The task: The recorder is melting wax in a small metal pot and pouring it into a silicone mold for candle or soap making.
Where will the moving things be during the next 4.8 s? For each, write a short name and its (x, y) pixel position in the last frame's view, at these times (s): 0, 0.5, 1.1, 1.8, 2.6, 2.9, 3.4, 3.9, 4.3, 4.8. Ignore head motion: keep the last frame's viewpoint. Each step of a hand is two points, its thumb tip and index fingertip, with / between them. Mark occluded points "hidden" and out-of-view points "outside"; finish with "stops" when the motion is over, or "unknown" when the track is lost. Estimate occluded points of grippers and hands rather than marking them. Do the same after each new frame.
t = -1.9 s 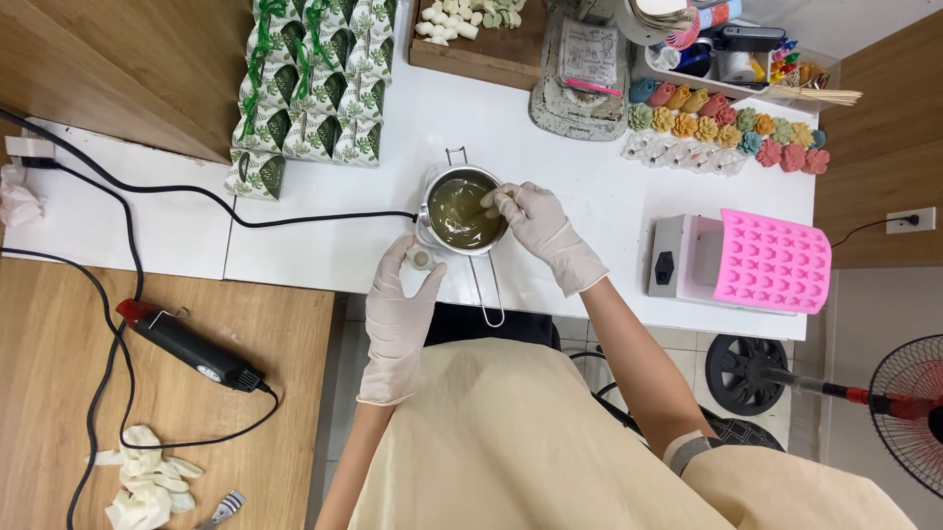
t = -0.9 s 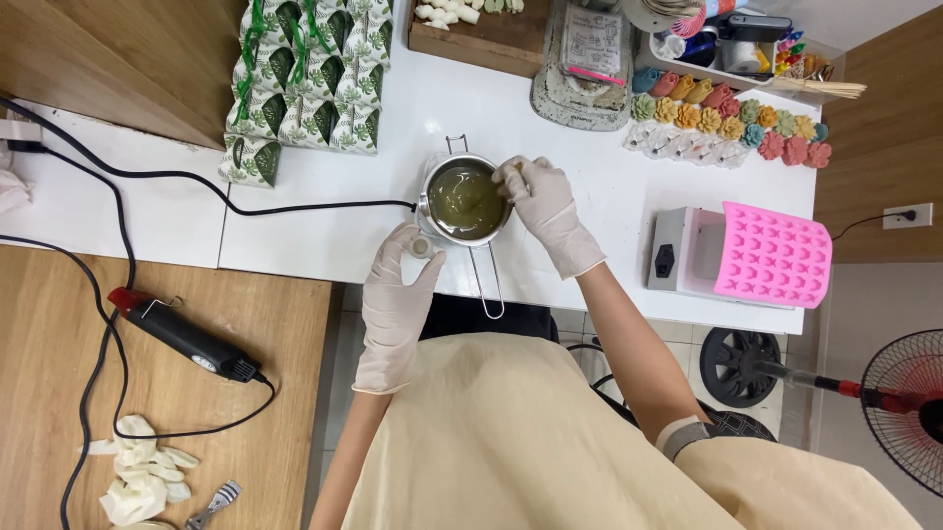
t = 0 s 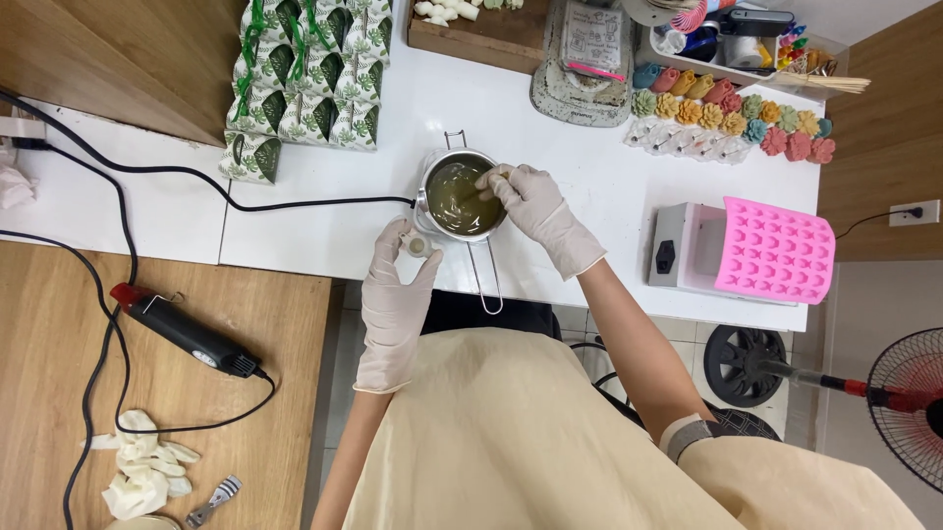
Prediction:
small gold spoon: (477, 191) (484, 187) (477, 183) (474, 187) (472, 191) (480, 198) (481, 197) (486, 186) (512, 199) (523, 198)
right hand: (495, 179)/(484, 185) (494, 167)/(488, 175) (493, 167)/(483, 173) (467, 220)/(463, 210) (497, 170)/(487, 182) (496, 172)/(488, 184) (497, 173)/(487, 185) (504, 197)/(495, 190) (540, 213)/(538, 207) (559, 205)/(543, 203)

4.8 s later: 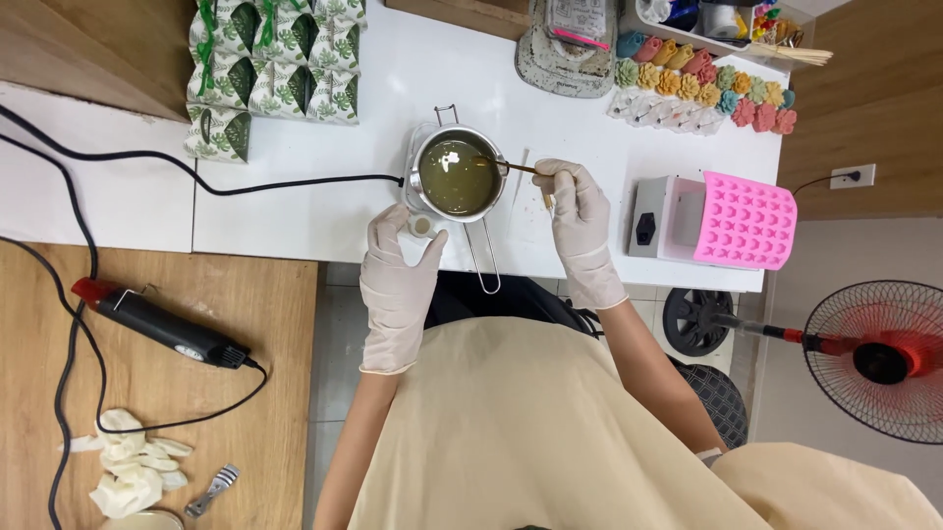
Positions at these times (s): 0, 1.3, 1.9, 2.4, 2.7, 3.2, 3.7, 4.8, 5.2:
small gold spoon: (523, 168) (499, 171) (491, 177) (489, 176) (487, 174) (488, 154) (495, 140) (481, 135) (485, 144)
small white silicone mold: (421, 227) (426, 217) (425, 223) (453, 226) (457, 227) (457, 226) (456, 227) (464, 230) (464, 230)
left hand: (441, 236)/(404, 213) (448, 228)/(411, 200) (449, 227)/(405, 212) (477, 229)/(440, 212) (483, 231)/(445, 213) (482, 227)/(437, 208) (483, 230)/(436, 210) (484, 228)/(441, 223) (488, 228)/(449, 220)
right hand: (561, 175)/(543, 172) (525, 161)/(508, 165) (514, 167)/(499, 170) (508, 173)/(496, 171) (506, 172)/(495, 167) (509, 164)/(498, 149) (526, 132)/(511, 129) (508, 109)/(493, 119) (522, 118)/(507, 127)

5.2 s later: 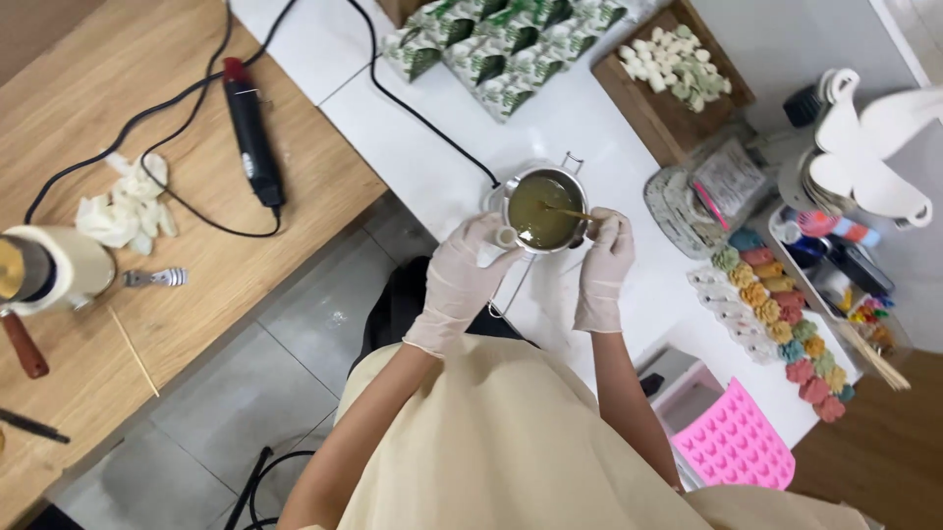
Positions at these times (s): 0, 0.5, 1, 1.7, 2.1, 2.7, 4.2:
small gold spoon: (570, 213) (572, 213) (581, 220) (586, 221) (568, 228) (553, 238) (555, 217)
right hand: (612, 219)/(597, 217) (627, 220)/(607, 219) (651, 225)/(627, 228) (659, 224)/(635, 229) (646, 229)/(622, 232) (615, 246)/(597, 252) (611, 218)/(591, 221)

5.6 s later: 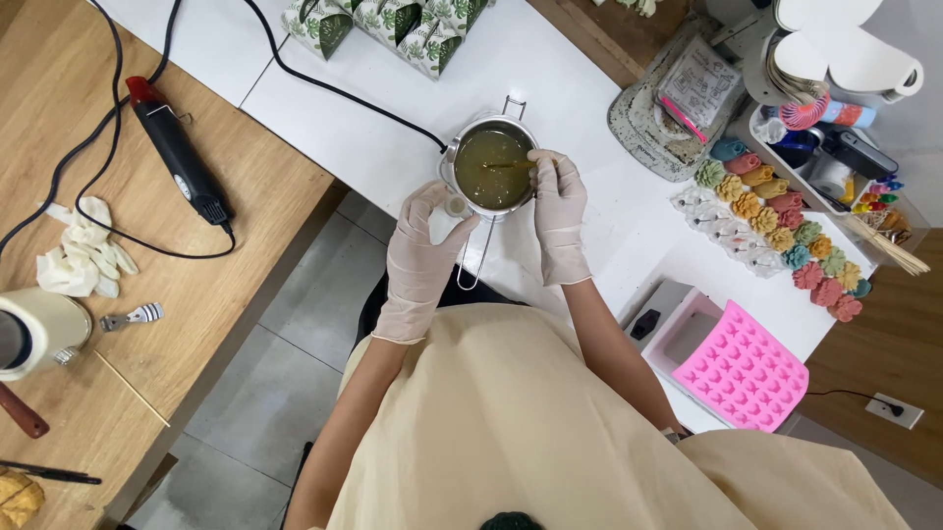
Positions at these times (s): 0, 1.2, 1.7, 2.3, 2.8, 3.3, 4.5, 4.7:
small gold spoon: (511, 165) (532, 169) (524, 183) (505, 200) (520, 189) (526, 172) stops
right hand: (544, 160)/(532, 156) (593, 160)/(576, 165) (591, 164)/(573, 171) (559, 191)/(545, 199) (590, 173)/(573, 180) (581, 165)/(565, 167) (547, 191)/(564, 198) (560, 175)/(563, 183)

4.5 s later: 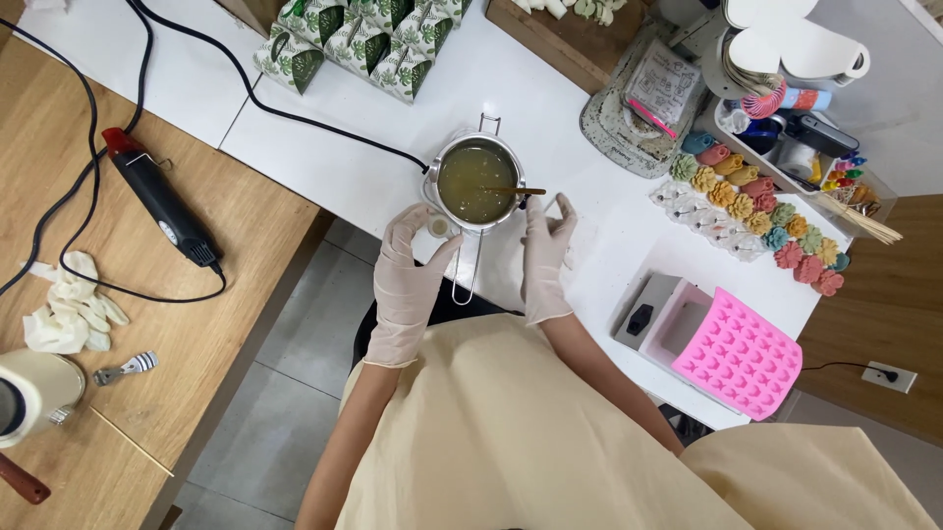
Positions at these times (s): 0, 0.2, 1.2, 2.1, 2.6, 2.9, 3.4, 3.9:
small metal melting pot: (477, 181) (477, 181) (477, 184) (481, 175) (488, 179) (492, 170) (498, 175) (501, 172)
small gold spoon: (513, 190) (507, 187) (489, 207) (499, 199) (520, 195) (515, 196) (528, 202) (546, 195)
right hand: (528, 199)/(545, 203) (539, 182)/(542, 189) (521, 207)/(471, 219) (516, 194)/(495, 235) (527, 184)/(514, 226) (527, 186)/(521, 219) (540, 190)/(539, 225) (556, 184)/(562, 224)

